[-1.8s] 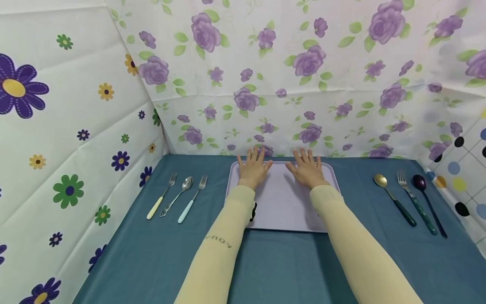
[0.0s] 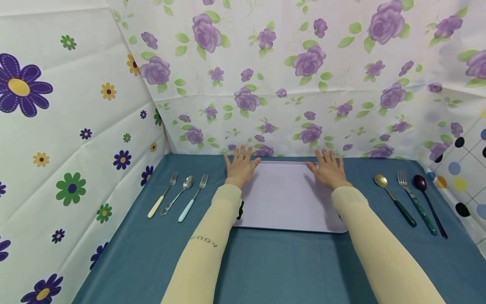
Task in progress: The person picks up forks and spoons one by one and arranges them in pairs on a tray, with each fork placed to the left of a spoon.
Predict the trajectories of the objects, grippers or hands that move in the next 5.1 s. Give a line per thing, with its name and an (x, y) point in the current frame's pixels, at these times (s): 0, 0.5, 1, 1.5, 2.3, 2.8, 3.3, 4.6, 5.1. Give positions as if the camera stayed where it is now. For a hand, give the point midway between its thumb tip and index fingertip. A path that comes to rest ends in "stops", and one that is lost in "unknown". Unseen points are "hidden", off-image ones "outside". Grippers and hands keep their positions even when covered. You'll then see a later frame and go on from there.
right hand: (307, 156) (313, 158) (316, 160) (319, 162) (326, 169) (327, 172) (326, 176) (330, 174) (330, 174)

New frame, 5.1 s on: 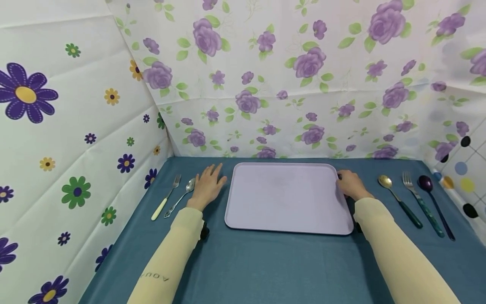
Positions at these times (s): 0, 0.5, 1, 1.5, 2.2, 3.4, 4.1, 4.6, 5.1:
fork with light blue handle: (196, 201) (196, 201) (196, 201) (196, 201) (197, 200) (197, 200) (207, 199) (219, 194) (231, 192)
left hand: (222, 170) (217, 172) (213, 176) (207, 184) (201, 191) (200, 195) (211, 190) (221, 185) (233, 182)

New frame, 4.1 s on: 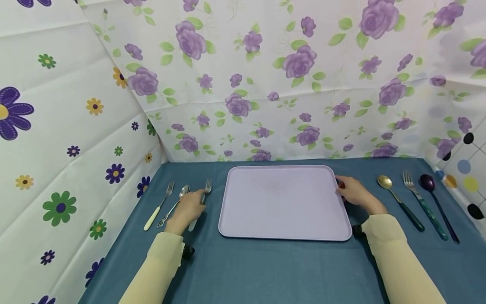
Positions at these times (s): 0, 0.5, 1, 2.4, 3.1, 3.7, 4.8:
fork with light blue handle: (200, 205) (212, 200) (224, 197) (232, 196) stops
left hand: (204, 196) (214, 190) (226, 188) (234, 186) stops

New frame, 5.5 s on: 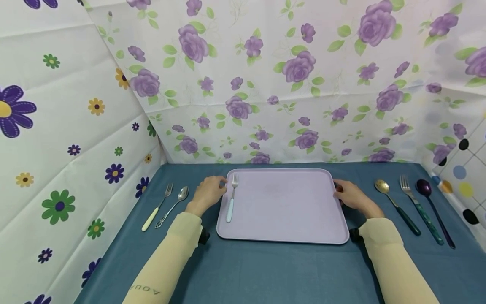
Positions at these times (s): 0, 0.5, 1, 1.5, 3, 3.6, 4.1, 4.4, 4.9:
left hand: (225, 184) (214, 185) (201, 189) (190, 190) (177, 203) (177, 203) (180, 203) (179, 204) (182, 201)

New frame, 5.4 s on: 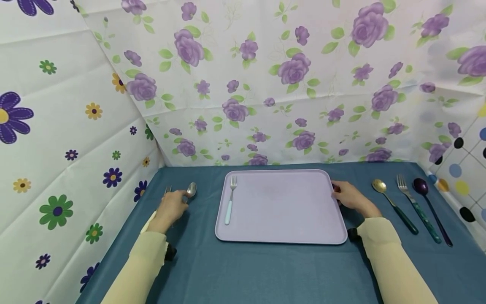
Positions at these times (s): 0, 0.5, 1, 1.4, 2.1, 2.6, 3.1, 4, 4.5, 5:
ornate silver spoon: (183, 203) (193, 199) (203, 195) (212, 193) (225, 194) (233, 195) (236, 196) (241, 200) stops
left hand: (188, 200) (197, 194) (206, 191) (216, 189) (227, 188) (234, 189) (236, 192) (239, 195) stops

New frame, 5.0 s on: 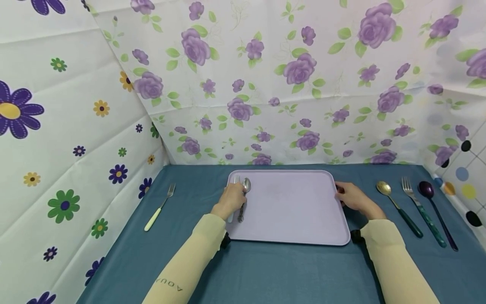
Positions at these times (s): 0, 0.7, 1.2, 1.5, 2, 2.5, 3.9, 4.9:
left hand: (241, 197) (242, 194) (243, 194) (241, 193) (242, 193) (241, 191) (226, 184) (198, 186)

